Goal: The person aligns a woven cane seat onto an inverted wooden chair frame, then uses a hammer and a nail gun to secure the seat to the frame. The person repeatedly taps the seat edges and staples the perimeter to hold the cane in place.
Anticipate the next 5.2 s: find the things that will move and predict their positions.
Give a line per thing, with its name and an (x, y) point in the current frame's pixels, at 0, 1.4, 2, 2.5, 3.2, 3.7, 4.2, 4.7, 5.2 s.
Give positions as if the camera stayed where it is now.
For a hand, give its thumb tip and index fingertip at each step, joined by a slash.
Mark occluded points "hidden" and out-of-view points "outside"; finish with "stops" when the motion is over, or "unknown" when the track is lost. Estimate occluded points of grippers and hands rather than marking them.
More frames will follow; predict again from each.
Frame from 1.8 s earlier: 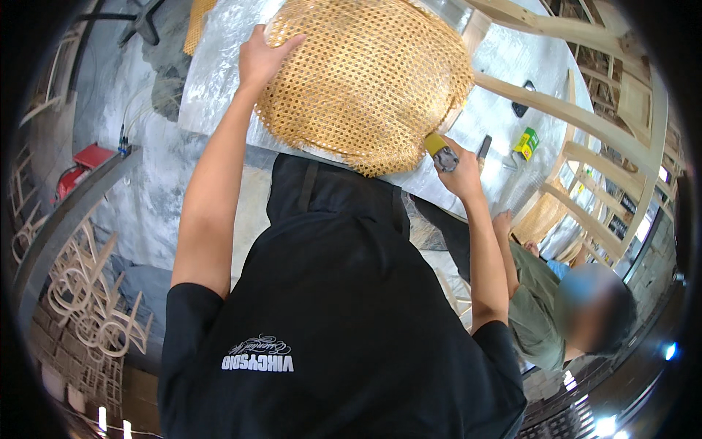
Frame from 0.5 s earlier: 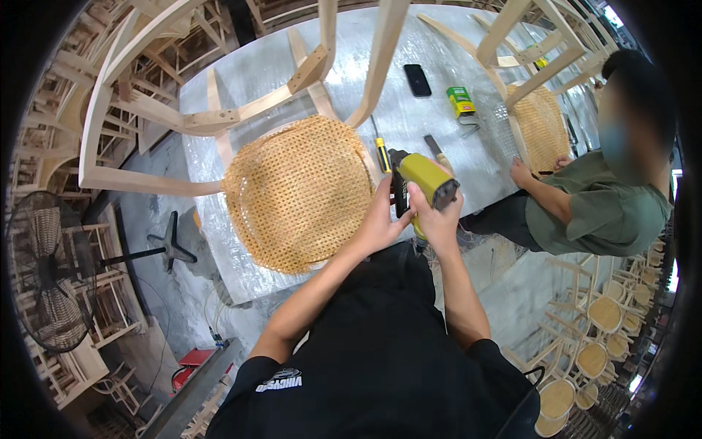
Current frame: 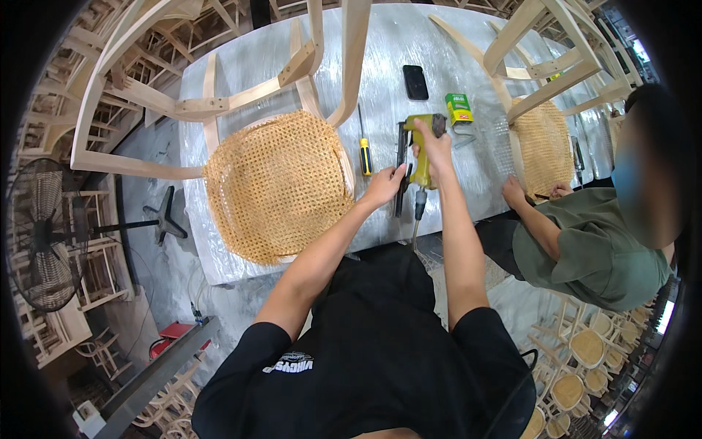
yellow pneumatic staple gun: (418, 154) (425, 333) (447, 230) (381, 204) (366, 201) (374, 205) (376, 211) (367, 212) (369, 218)
left hand: (411, 173)/(399, 183) (367, 249)/(369, 250) (401, 251)/(402, 221) (364, 242)/(356, 236) (364, 244)/(353, 247) (368, 243)/(355, 248) (368, 246)/(355, 247) (363, 245)/(352, 246) (363, 250)/(349, 254)
right hand: (414, 120)/(415, 128) (416, 330)/(414, 332) (436, 239)/(446, 206) (405, 188)/(404, 173) (398, 179)/(399, 173) (396, 185)/(392, 163) (394, 190)/(393, 176) (394, 181)/(397, 173) (392, 194)/(389, 186)

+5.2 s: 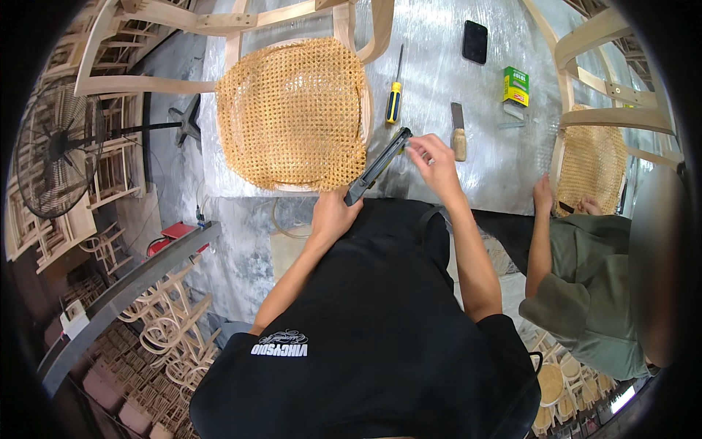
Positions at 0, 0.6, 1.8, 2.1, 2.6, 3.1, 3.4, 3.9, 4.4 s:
long strip of staples: (511, 125) (511, 125) (511, 125) (511, 125) (511, 125) (507, 130) (491, 114) (393, 149) (379, 163)
short strip of staples: (407, 144) (386, 158) (384, 163) hidden hidden hidden hidden hidden hidden
right hand: (409, 149)/(410, 139) (400, 165)/(388, 156) (403, 170)/(390, 157) (389, 178)/(378, 171) (392, 183)/(377, 169) (502, 116)/(509, 122) (487, 129)/(495, 122) (420, 145)/(409, 137) (428, 148)/(426, 138)

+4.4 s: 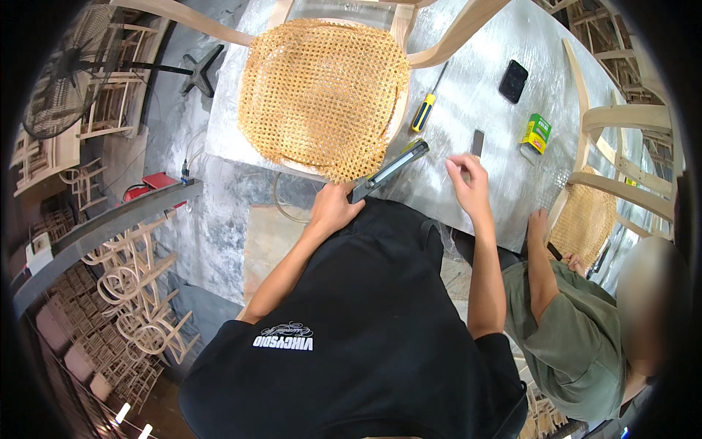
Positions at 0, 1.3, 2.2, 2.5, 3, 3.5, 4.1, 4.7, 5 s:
yellow pneumatic staple gun: (391, 169) (396, 259) (418, 175) (382, 143) (378, 140) (430, 146) (436, 157) (443, 163) (443, 163)
left hand: (360, 202)/(354, 189) (367, 181)/(398, 183) (315, 143)/(317, 139) (268, 91)/(250, 74) (266, 79)/(263, 83) (265, 78)/(263, 80) (258, 77)/(261, 78) (269, 96)/(256, 82) (285, 88)/(269, 84)
right hand: (445, 166)/(446, 156) (354, 222)/(368, 194) (427, 191)/(437, 167) (407, 163)/(401, 131) (399, 159)/(395, 130) (431, 165)/(443, 141) (435, 167)/(440, 134) (474, 160)/(485, 157) (481, 163)/(491, 159)

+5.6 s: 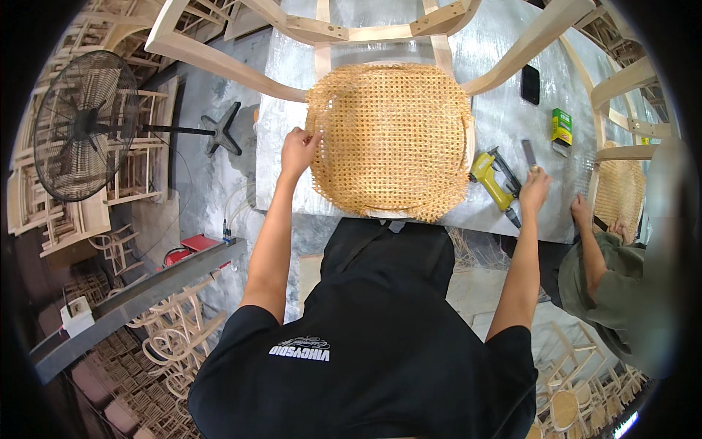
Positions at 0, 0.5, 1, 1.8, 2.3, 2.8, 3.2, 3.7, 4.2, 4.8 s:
wooden-handled scraper: (533, 166) (488, 213) (477, 198) (339, 137) (339, 130) (337, 127) (333, 125) (324, 125) (310, 130) (298, 131)
left hand: (322, 132)/(313, 139) (329, 139)/(316, 150) (326, 136)/(321, 144) (322, 138)/(319, 145) (320, 140)/(316, 148) (320, 140)/(316, 150) (320, 140)/(315, 151) (305, 127)/(331, 127) (314, 126)/(339, 128) (315, 123)/(338, 125)
right hand: (528, 169)/(537, 163) (483, 220)/(494, 216) (474, 207)/(484, 202) (355, 159)/(362, 143) (354, 153)/(355, 137) (353, 151)/(351, 133) (350, 148)/(348, 135) (348, 148)/(353, 140) (341, 152)/(347, 150) (334, 150)/(338, 150)

